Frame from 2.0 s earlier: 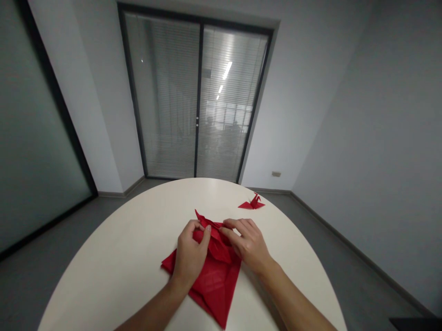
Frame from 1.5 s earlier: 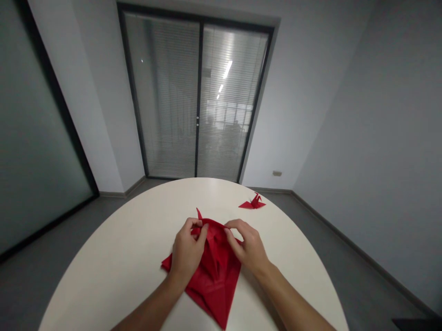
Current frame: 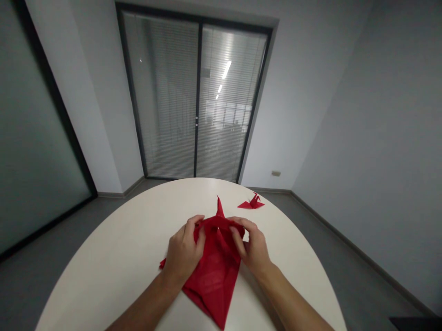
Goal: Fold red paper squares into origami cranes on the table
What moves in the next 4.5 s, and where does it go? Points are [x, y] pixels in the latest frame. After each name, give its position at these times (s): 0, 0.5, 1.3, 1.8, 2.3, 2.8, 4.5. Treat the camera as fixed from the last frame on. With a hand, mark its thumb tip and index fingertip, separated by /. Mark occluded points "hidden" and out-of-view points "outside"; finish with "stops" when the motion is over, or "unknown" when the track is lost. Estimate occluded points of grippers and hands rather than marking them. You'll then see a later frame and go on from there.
red origami paper crane / sheet: [220, 228] [211, 222] [222, 227] [218, 221] [212, 224] [208, 252] [200, 239]
stack of red paper squares: [208, 278] [208, 278] [208, 278] [208, 278] [208, 278] [208, 278] [212, 269]
left hand: [199, 229]/[202, 217] [189, 221]/[193, 214] [213, 225]/[214, 226] [208, 224]/[208, 226] [197, 230]/[195, 220] [193, 237]/[197, 226] [215, 252]/[207, 230]
right hand: [235, 230]/[234, 222] [233, 228]/[225, 221] [240, 223]/[238, 211] [245, 215]/[243, 212] [234, 219]/[240, 212] [230, 239]/[238, 237] [247, 201]/[245, 198]

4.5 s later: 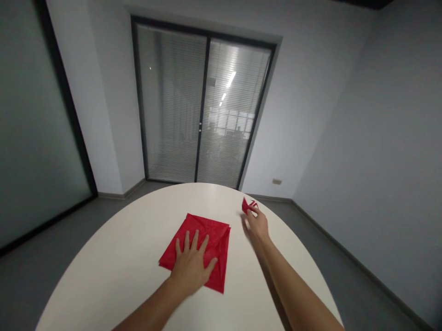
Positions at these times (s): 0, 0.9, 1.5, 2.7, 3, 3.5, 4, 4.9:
red origami paper crane: [249, 207] [223, 244] [220, 238] [225, 239] [225, 238] [221, 247] [220, 245] [220, 228]
left hand: [214, 258]/[207, 236] [219, 248]/[217, 245] [218, 243]/[216, 236] [217, 241]/[219, 236] [215, 240]/[216, 236] [218, 240]/[220, 241] [216, 236]/[218, 238] [214, 242]/[216, 236]
right hand: [247, 209]/[244, 206] [227, 238]/[223, 235] [224, 245]/[222, 230] [231, 229]/[228, 218] [231, 229]/[230, 228] [224, 249]/[219, 249] [222, 251]/[220, 249] [229, 239]/[230, 243]

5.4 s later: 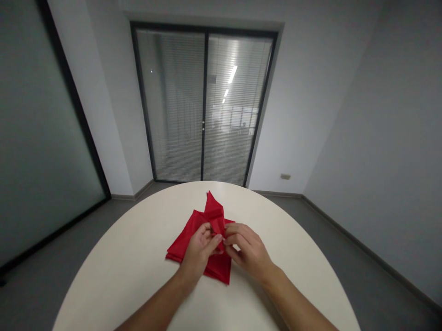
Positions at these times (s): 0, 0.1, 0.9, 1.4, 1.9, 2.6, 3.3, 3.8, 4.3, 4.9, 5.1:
red origami paper crane: [216, 220] [214, 219] [211, 219] [218, 221] [218, 220] [220, 228] [213, 226] [209, 225] [210, 235] [213, 234] [217, 228]
left hand: [224, 236]/[219, 227] [224, 238]/[219, 228] [217, 229]/[220, 231] [229, 242]/[224, 239] [227, 240]/[223, 235] [221, 243]/[221, 232] [215, 233]/[206, 220] [213, 229]/[206, 222] [205, 225]/[202, 225] [211, 226]/[209, 225] [210, 224]/[210, 221]
right hand: [228, 243]/[224, 247] [228, 242]/[225, 246] [225, 247]/[214, 239] [229, 239]/[223, 227] [233, 239]/[234, 226] [228, 235]/[234, 211] [226, 240]/[216, 231] [225, 243]/[212, 234] [227, 241]/[215, 230] [226, 238]/[217, 229] [224, 235]/[222, 223]

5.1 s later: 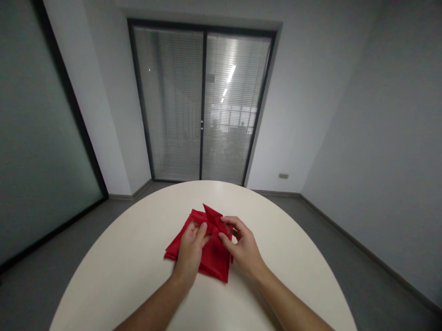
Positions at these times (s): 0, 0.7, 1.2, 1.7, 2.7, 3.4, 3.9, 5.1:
red origami paper crane: [215, 226] [210, 224] [208, 225] [211, 221] [213, 224] [213, 234] stops
left hand: [208, 222]/[208, 220] [211, 225]/[202, 223] [215, 231]/[205, 227] [211, 226]/[209, 229] [215, 234]/[212, 226] [209, 232]/[208, 233] [211, 236]/[211, 223] [223, 240]/[218, 228]
right hand: [222, 233]/[220, 221] [221, 238]/[215, 223] [222, 238]/[211, 232] [219, 236]/[214, 227] [224, 228]/[226, 221] [221, 235]/[217, 228] [226, 230]/[222, 228] [224, 237]/[216, 228]

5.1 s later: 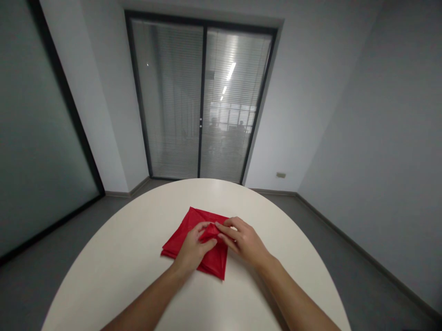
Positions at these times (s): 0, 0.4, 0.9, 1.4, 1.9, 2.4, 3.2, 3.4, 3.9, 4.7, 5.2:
red origami paper crane: [211, 234] [212, 236] [209, 238] [209, 239] [210, 242] [211, 241] [210, 234] [213, 232] [213, 231] stops
left hand: [221, 238]/[216, 226] [215, 235]/[214, 230] [206, 222]/[209, 229] [209, 228]/[210, 229] [209, 232]/[212, 230] [211, 238]/[214, 229] [206, 237]/[208, 225] [208, 235]/[207, 225] [209, 227]/[209, 222] [207, 226]/[204, 220] [204, 222]/[200, 219]
right hand: [221, 235]/[214, 226] [223, 233]/[215, 228] [218, 237]/[215, 230] [221, 234]/[214, 235] [219, 234]/[212, 233] [220, 232]/[217, 231] [221, 235]/[217, 225] [228, 226]/[223, 225] [225, 226]/[218, 226] [220, 234]/[218, 228] [223, 232]/[221, 234]

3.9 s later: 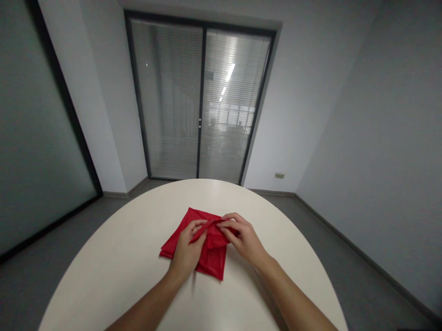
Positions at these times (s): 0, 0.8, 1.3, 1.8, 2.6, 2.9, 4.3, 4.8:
red origami paper crane: [212, 233] [210, 232] [209, 232] [206, 228] [213, 224] [218, 223] [206, 250] [198, 239]
left hand: [208, 228]/[208, 223] [207, 228]/[204, 222] [203, 224]/[200, 221] [198, 225]/[194, 219] [194, 230]/[193, 220] [206, 233]/[204, 214] [200, 226]/[196, 235] [203, 229]/[201, 235]
right hand: [224, 228]/[218, 228] [220, 236]/[218, 230] [222, 233]/[220, 236] [229, 228]/[227, 227] [233, 222]/[224, 218] [230, 227]/[226, 206] [225, 228]/[220, 213] [221, 232]/[221, 229]

